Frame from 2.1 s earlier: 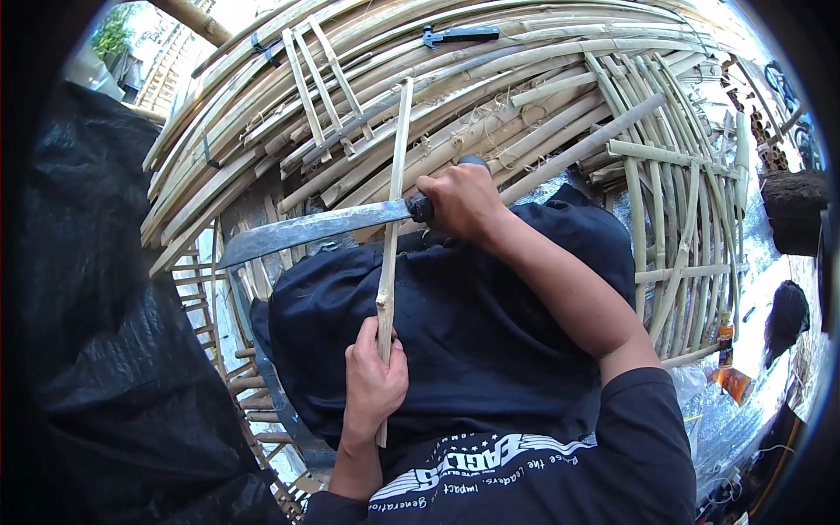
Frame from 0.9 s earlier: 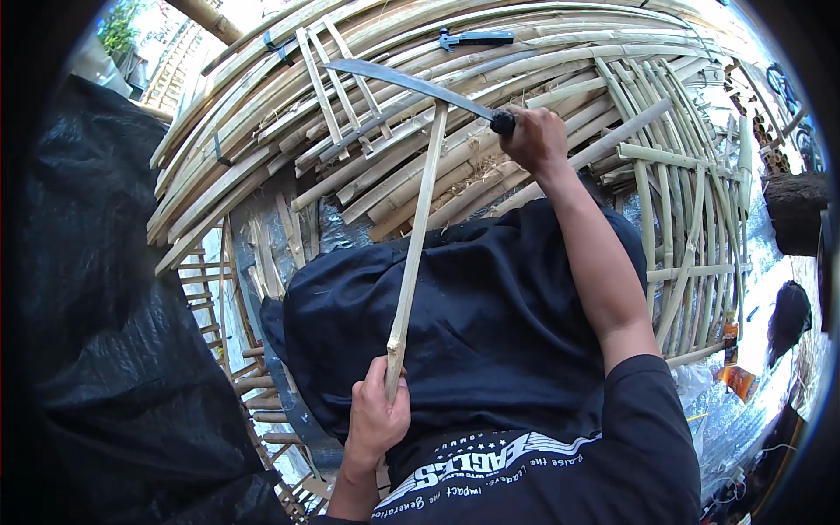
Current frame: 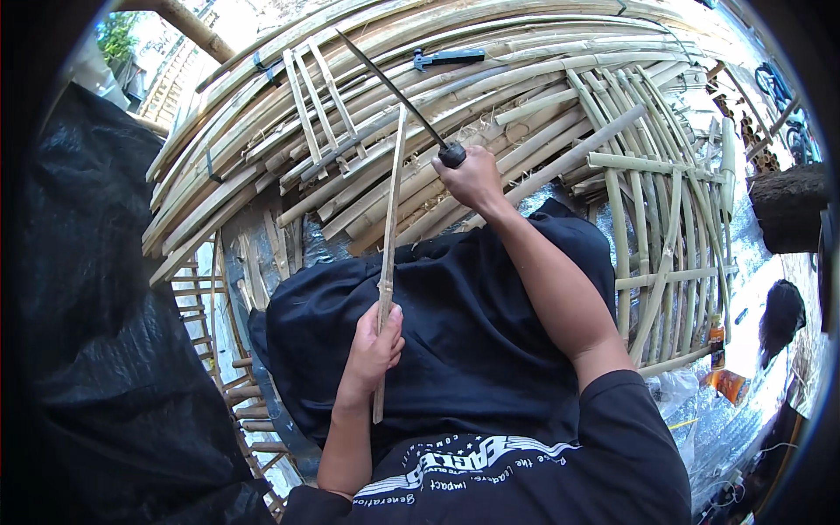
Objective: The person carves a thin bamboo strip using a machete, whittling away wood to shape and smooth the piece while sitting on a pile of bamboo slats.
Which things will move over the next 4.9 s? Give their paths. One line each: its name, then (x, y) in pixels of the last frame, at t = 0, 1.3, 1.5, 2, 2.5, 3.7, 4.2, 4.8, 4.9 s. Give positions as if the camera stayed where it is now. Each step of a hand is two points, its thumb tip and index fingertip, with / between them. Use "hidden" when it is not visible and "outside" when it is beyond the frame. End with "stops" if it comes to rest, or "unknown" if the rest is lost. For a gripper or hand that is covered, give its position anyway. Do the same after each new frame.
machete with black handle: (404, 101) (331, 234) (331, 217) (328, 229) (332, 226) (334, 213) (347, 198) (348, 193) (344, 199)
thin bamboo strip with a node: (387, 262) (355, 243) (362, 242) (381, 259) (375, 276) (377, 295) (382, 294) (386, 308) (387, 311)
left hand: (398, 306)/(401, 316) (384, 313)/(372, 307) (389, 318)/(379, 312) (400, 326)/(388, 325) (397, 344)/(384, 345) (388, 361)/(380, 360) (387, 360)/(382, 354) (393, 357)/(386, 372) (390, 359)/(385, 374)
right hand: (433, 162)/(447, 168) (405, 218)/(413, 213) (416, 201)/(421, 196) (416, 212)/(418, 208) (421, 210)/(421, 203) (425, 211)/(423, 204) (438, 190)/(436, 183) (427, 198)/(429, 190) (425, 205)/(425, 196)

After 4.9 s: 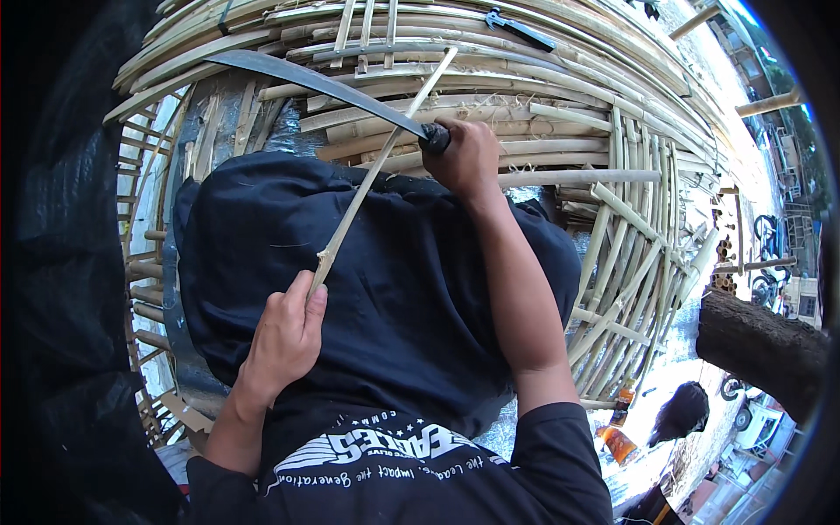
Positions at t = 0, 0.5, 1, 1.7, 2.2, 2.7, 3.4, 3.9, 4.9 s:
machete with black handle: (349, 94) (457, 58) (368, 80) (507, 60) (327, 98) (430, 41) (395, 62) (380, 68) (366, 113)
thin bamboo strip with a node: (343, 228) (335, 253) (324, 229) (322, 213) (359, 189) (375, 208) (353, 210) (336, 221) (326, 235)
left hand: (325, 284)/(311, 300) (313, 309)/(302, 320) (303, 301)/(292, 312) (304, 286)/(308, 299) (341, 244)/(331, 262) (340, 277)/(329, 292) (319, 292)/(311, 305) (309, 306)/(301, 319) (293, 319)/(283, 334)
right hand: (428, 141)/(431, 133) (478, 109)/(482, 108) (454, 124)/(455, 118) (493, 98)/(502, 117) (413, 146)/(423, 142) (475, 107)/(479, 104) (470, 117)/(473, 112) (456, 122)/(459, 120) (446, 133)/(451, 132)

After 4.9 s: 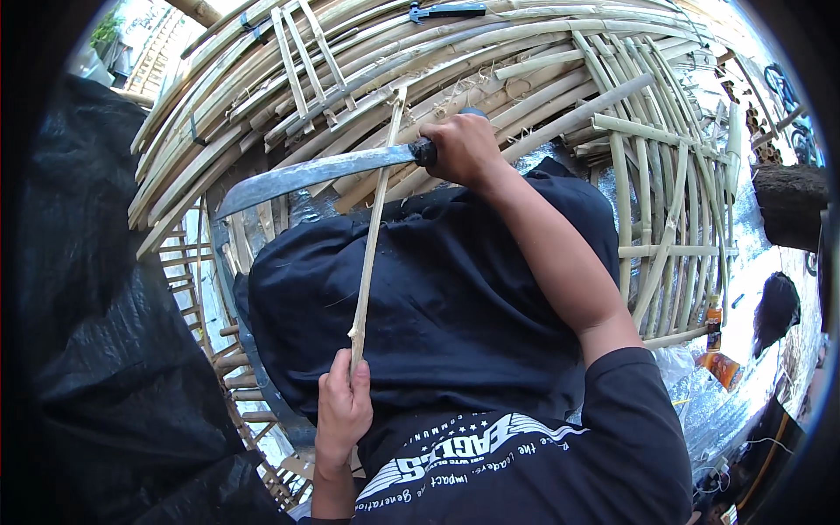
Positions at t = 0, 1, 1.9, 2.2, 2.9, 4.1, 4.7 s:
machete with black handle: (352, 163) (361, 96) (421, 46) (343, 106) (311, 171) (343, 117) (343, 103)
thin bamboo strip with a node: (365, 282) (357, 288) (349, 281) (371, 229) (362, 188) (367, 234) (366, 247)
left hand: (363, 362)/(360, 377) (356, 366)/(353, 380) (345, 352)/(362, 361) (373, 268)/(381, 287) (386, 226)/(371, 233) (388, 302)/(371, 305) (388, 322)/(371, 322)
right hand: (429, 144)/(433, 141) (433, 123)/(437, 120) (447, 107)/(460, 108) (403, 145)/(418, 143) (397, 183)/(397, 173) (415, 139)/(417, 138) (430, 124)/(430, 122)

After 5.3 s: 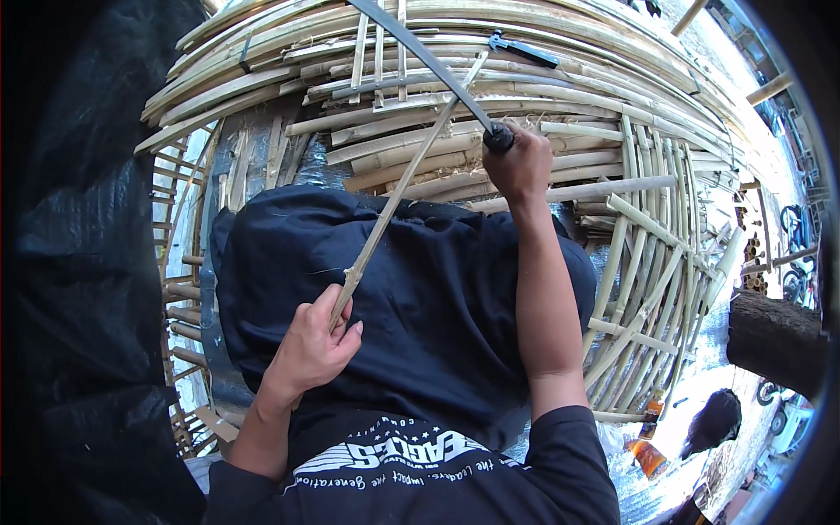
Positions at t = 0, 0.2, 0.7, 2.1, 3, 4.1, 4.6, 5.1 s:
machete with black handle: (441, 72) (368, 137) (396, 111) (319, 185) (336, 153) (424, 79) (435, 72) (473, 64)
thin bamboo strip with a node: (369, 247) (366, 248) (357, 268) (362, 209) (370, 215) (359, 242) (368, 263) (371, 261)
left hand: (358, 324)/(344, 318) (357, 326)/(343, 319) (342, 346)/(330, 337) (377, 253)/(365, 243) (371, 273)/(359, 265) (342, 310)/(337, 301) (343, 332)/(338, 322) (346, 351)/(340, 339)
right hand: (488, 138)/(491, 137) (459, 160)/(465, 158) (475, 149)/(481, 147) (396, 222)/(393, 205) (418, 191)/(424, 183) (476, 145)/(482, 148) (483, 140)/(489, 144) (491, 133)/(499, 141)

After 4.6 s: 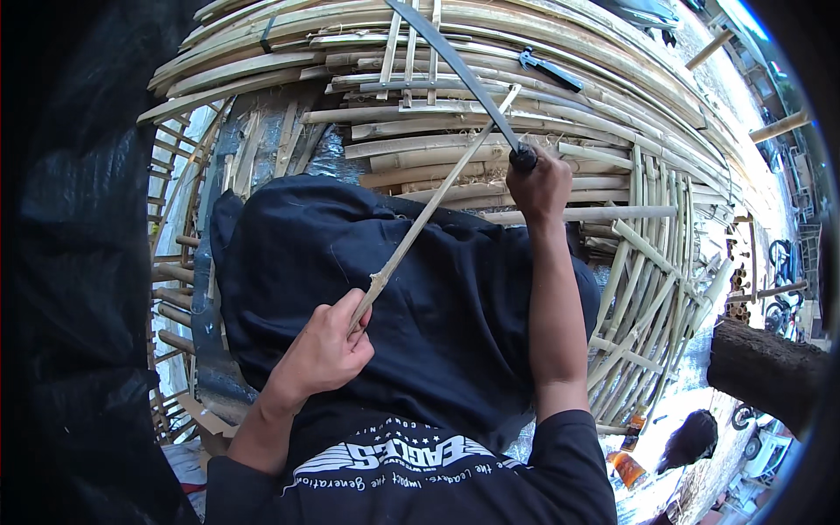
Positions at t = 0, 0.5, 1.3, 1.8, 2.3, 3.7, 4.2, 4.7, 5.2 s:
machete with black handle: (471, 81) (507, 79) (523, 109) (565, 136) (458, 110) (397, 149) (399, 147) (419, 125) (491, 101)
thin bamboo strip with a node: (391, 265) (395, 264) (431, 274) (422, 155) (460, 138) (445, 162) (446, 161) (451, 163) (451, 172)
left hand: (360, 333)/(356, 323) (362, 353)/(356, 340) (399, 350)/(387, 337) (423, 197)/(412, 192) (452, 179)/(443, 176) (442, 209)/(426, 203) (432, 197)/(423, 194) (430, 203)/(424, 201) (431, 205)/(424, 204)
right hand: (509, 155)/(514, 159) (515, 148)/(522, 157) (513, 154)/(519, 169) (530, 150)/(533, 167) (477, 166)/(482, 164) (455, 193)/(463, 188) (466, 187)/(477, 179) (488, 173)/(494, 172) (524, 163)/(529, 165)

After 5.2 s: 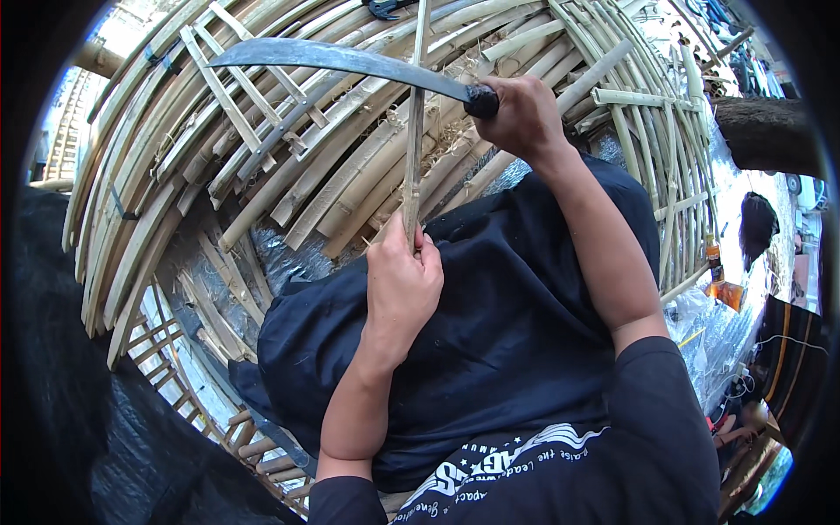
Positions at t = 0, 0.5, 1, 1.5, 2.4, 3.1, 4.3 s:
machete with black handle: (383, 67) (433, 27) (387, 69) (432, 21) (445, 21) (327, 95) (341, 138)
thin bamboo strip with a node: (412, 181) (441, 184) (424, 184) (441, 192) (422, 291) (346, 227) (386, 173)
left hand: (422, 233)/(415, 239) (441, 246)/(433, 250) (427, 251)/(422, 254) (434, 259)/(428, 263) (426, 394)/(420, 399) (388, 263)/(377, 274) (416, 232)/(400, 236)
right hand: (475, 106)/(481, 104) (495, 80)/(500, 78) (488, 87)/(488, 83) (508, 69)/(510, 68) (503, 67)/(510, 68) (416, 147)/(419, 142) (438, 133)/(441, 126)

